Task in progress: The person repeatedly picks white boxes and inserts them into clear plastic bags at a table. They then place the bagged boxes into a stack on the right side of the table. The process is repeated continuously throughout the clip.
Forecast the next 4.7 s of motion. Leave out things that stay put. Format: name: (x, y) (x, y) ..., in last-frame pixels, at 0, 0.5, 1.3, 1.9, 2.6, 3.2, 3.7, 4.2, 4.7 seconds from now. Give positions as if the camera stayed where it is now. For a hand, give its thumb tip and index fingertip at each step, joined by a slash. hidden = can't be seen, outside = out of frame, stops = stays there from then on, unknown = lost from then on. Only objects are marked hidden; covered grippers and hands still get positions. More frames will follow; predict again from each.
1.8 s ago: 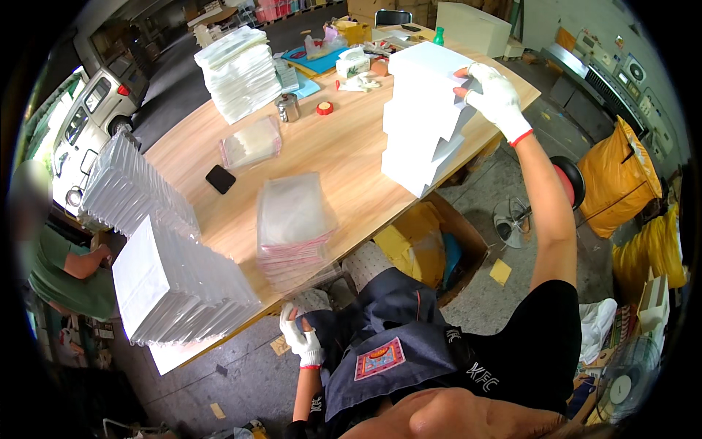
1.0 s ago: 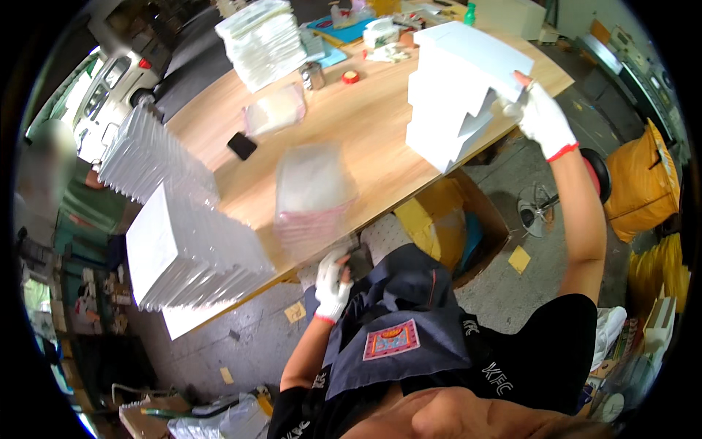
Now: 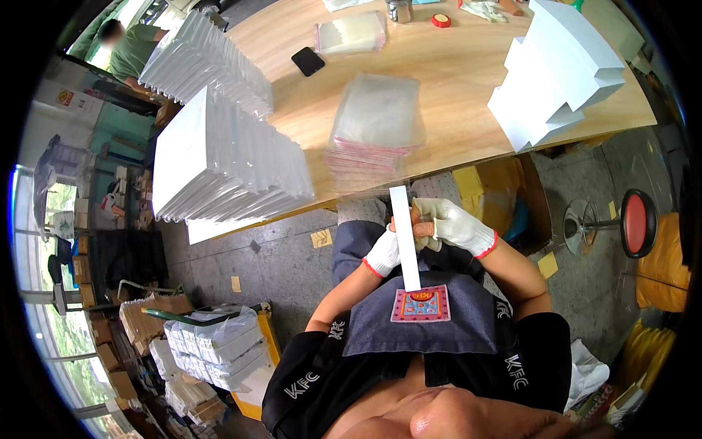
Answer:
white square box: (404, 238) (399, 240) (424, 209) (425, 181) (428, 173) (430, 181) (430, 178) (428, 178) (407, 193)
clear plastic bag: (377, 114) (377, 114) (377, 114) (377, 112) (378, 115) (380, 116) (379, 126) (381, 137) (392, 166)
left hand: (402, 221)/(421, 221) (408, 227)/(417, 224) (410, 194)/(394, 180) (370, 142)/(373, 133) (377, 166)/(376, 161) (377, 171)/(377, 168) (381, 184)/(380, 193) (383, 187)/(378, 185) (391, 204)/(394, 199)
right hand: (418, 233)/(408, 225) (410, 233)/(410, 229) (448, 210)/(445, 191) (453, 183)/(443, 173) (450, 183)/(445, 179) (452, 189)/(445, 184) (450, 191)/(446, 185) (449, 191)/(445, 183) (429, 205)/(425, 197)

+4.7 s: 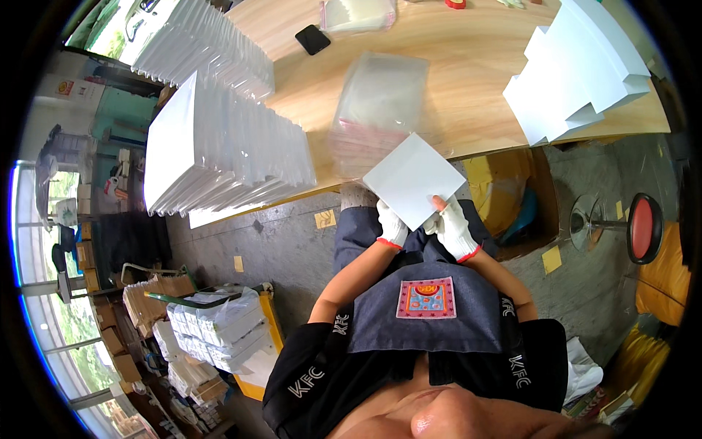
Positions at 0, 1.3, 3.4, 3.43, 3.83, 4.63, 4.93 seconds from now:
white square box: (414, 181) (400, 136) (398, 148) (400, 151) (405, 165) (159, 112) (173, 126)
clear plastic bag: (399, 154) (402, 146) (400, 159) (402, 161) (405, 165) (157, 114) (172, 127)
left hand: (397, 191)/(400, 186) (389, 196)/(393, 198) (376, 204)/(377, 198) (377, 205)/(377, 200) (368, 185)/(368, 182) (146, 208)/(139, 196) (145, 198)/(150, 185)
right hand: (436, 196)/(433, 187) (421, 196)/(414, 196) (440, 183)/(439, 179) (440, 184)/(441, 181) (448, 166)/(448, 178) (238, 109)/(278, 122) (193, 132)/(244, 141)

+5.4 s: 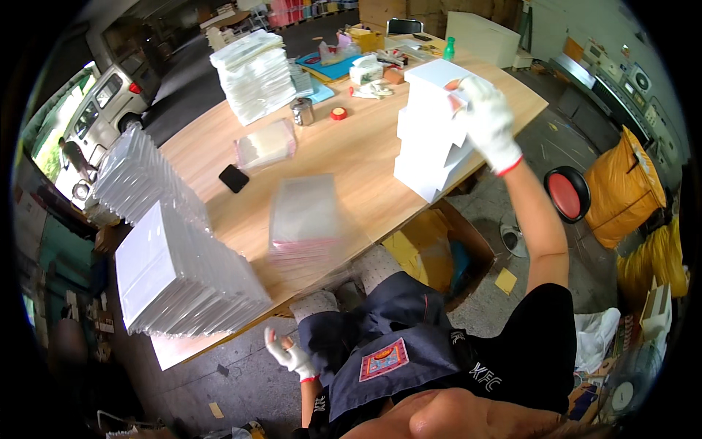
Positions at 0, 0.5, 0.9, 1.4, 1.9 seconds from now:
white square box: (438, 77) (450, 84) (457, 85) (471, 64) (392, 253)
left hand: (282, 337)/(272, 330) (323, 307)/(320, 300) (330, 305)/(328, 297) (326, 287)/(319, 270) (333, 264)/(329, 249)
right hand: (454, 102)/(454, 94) (441, 63)/(419, 63) (443, 66)/(423, 64) (505, 38)/(488, 25) (417, 236)/(410, 223)

